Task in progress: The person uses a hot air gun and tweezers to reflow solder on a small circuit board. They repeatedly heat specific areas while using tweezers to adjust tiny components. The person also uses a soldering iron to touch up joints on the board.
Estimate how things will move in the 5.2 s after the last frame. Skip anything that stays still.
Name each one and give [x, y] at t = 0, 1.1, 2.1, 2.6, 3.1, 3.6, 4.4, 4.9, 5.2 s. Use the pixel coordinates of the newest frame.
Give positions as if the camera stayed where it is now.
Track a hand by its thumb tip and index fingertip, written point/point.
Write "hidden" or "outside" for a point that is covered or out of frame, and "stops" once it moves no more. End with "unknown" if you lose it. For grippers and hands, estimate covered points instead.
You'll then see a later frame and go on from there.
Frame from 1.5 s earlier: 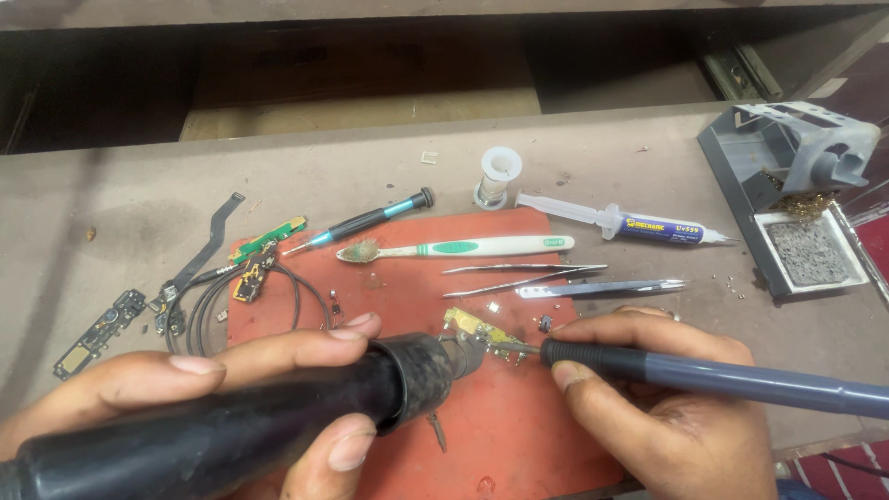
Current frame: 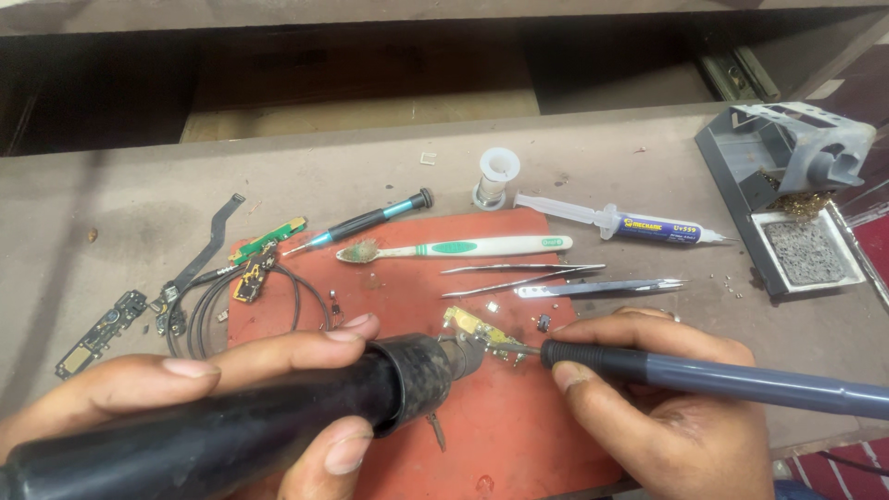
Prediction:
blue-grey soldering iron with black grip: [694, 375] [692, 376] [693, 379] [689, 380] [689, 377] [686, 377] [678, 382] stops
left hand: [354, 416]/[258, 370] [349, 379]/[219, 330] [345, 378]/[223, 330] [331, 376]/[201, 337] [327, 377]/[190, 339] [323, 373]/[193, 334] stops

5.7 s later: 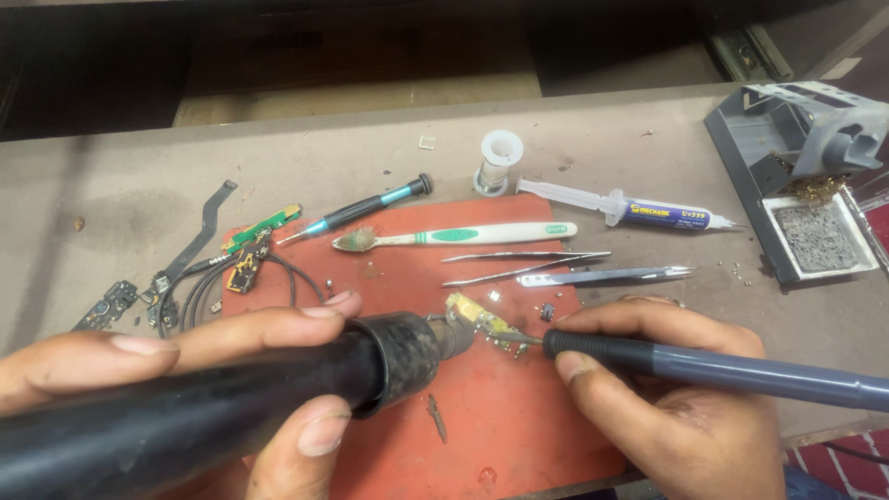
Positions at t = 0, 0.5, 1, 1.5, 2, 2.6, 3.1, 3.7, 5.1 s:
black hot air gun: [235, 407] [237, 410] [240, 413] stops
left hand: [323, 360]/[189, 319] [325, 361]/[190, 322] [329, 364]/[190, 326] [341, 386]/[204, 336] [340, 380]/[199, 335] [340, 371]/[201, 322] [341, 378]/[190, 333] [341, 376]/[198, 337] [346, 387]/[305, 360]
right hand: [576, 365]/[576, 337] [573, 365]/[576, 337] [575, 370]/[566, 343] [574, 367]/[574, 338] [574, 365]/[569, 338] [567, 360]/[562, 326] [568, 357]/[569, 320] [571, 358]/[564, 325] [569, 357]/[572, 321]

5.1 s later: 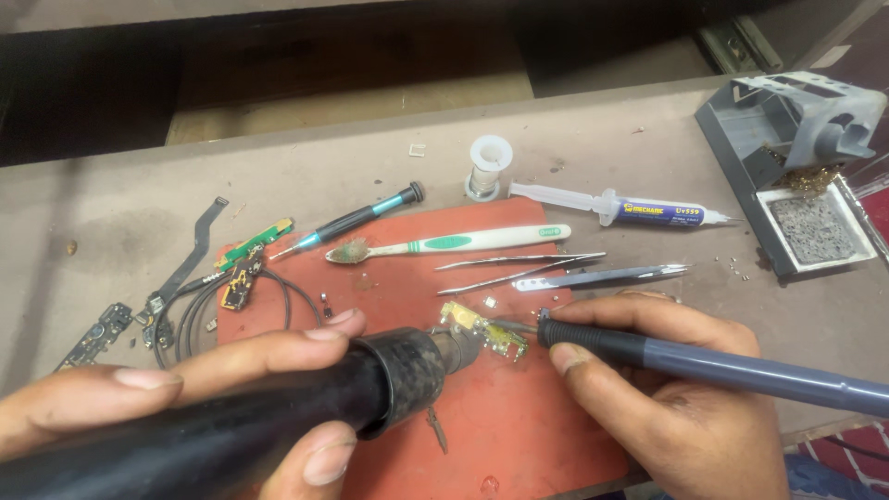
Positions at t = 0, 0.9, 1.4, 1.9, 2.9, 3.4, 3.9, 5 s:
black hot air gun: [240, 433] [238, 430] [230, 427] [231, 427] [228, 425] [235, 427] [251, 426] [267, 423]
blue-grey soldering iron with black grip: [690, 362] [694, 358] [691, 354] [690, 358] [692, 361] [690, 360] [731, 387] [726, 418]
left hand: [344, 399]/[300, 374] [329, 386]/[219, 357] [318, 375]/[196, 333] [317, 374]/[178, 337] [320, 369]/[182, 341] [324, 374]/[190, 339] [350, 383]/[200, 337] [361, 384]/[210, 330]
right hand: [569, 358]/[571, 321] [573, 355]/[565, 318] [568, 350]/[570, 316] [568, 358]/[562, 320] [569, 354]/[569, 320] [566, 355]/[560, 320] [599, 362]/[597, 327] [590, 395]/[593, 366]

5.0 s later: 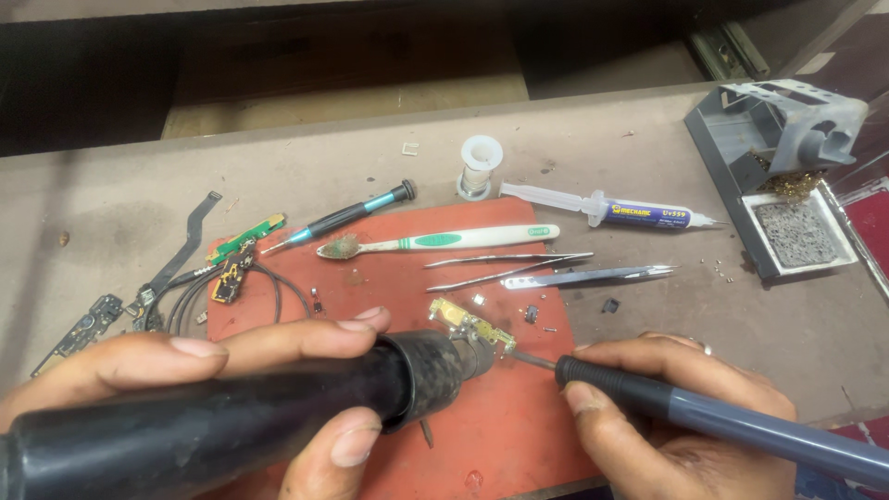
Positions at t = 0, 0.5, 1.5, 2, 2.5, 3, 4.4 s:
left hand: [354, 381]/[204, 324] [354, 384]/[196, 329] [349, 385]/[194, 331] [349, 389]/[193, 337] [352, 379]/[201, 328] [353, 387]/[203, 335] [370, 383]/[223, 336]

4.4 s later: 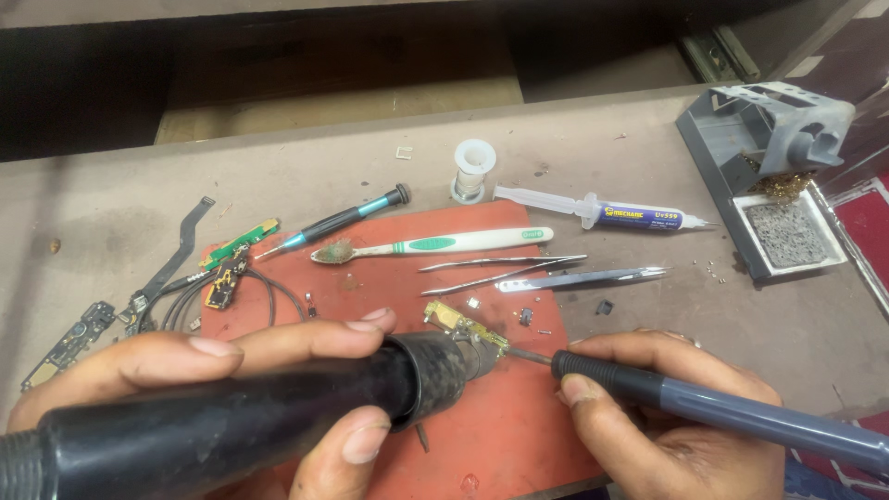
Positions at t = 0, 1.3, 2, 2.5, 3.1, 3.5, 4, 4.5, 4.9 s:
black hot air gun: [269, 415] [255, 420] [252, 421] [252, 419] [247, 422] [240, 425] stops
blue-grey soldering iron with black grip: [707, 407] [704, 412] [703, 413] [690, 415] [692, 417] [689, 417] stops
left hand: [365, 384]/[220, 338] [344, 388]/[196, 334] [343, 383]/[194, 334] [346, 383]/[198, 331] [344, 387]/[204, 330] [334, 395]/[189, 336] [336, 393]/[182, 337] stops
right hand: [579, 387]/[589, 358] [578, 394]/[585, 362] [574, 394]/[583, 362] [567, 391]/[569, 356] [566, 396]/[577, 358] [563, 399]/[574, 359] [563, 401]/[574, 360] [564, 402]/[569, 361] [563, 406]/[566, 364]

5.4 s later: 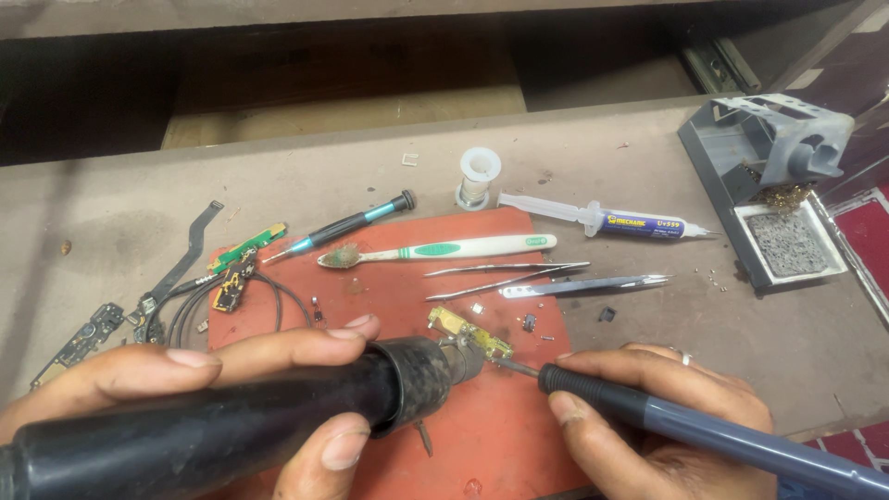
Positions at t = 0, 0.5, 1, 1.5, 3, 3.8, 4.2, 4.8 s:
black hot air gun: [253, 424] [253, 421] [255, 421] [251, 419] [241, 418] [242, 416] [233, 416] [232, 419]
left hand: [346, 392]/[201, 336] [345, 389]/[205, 331] [345, 389]/[203, 333] [343, 389]/[200, 334] [331, 381]/[178, 338] [334, 382]/[185, 337] [326, 380]/[173, 330] [324, 388]/[171, 338]

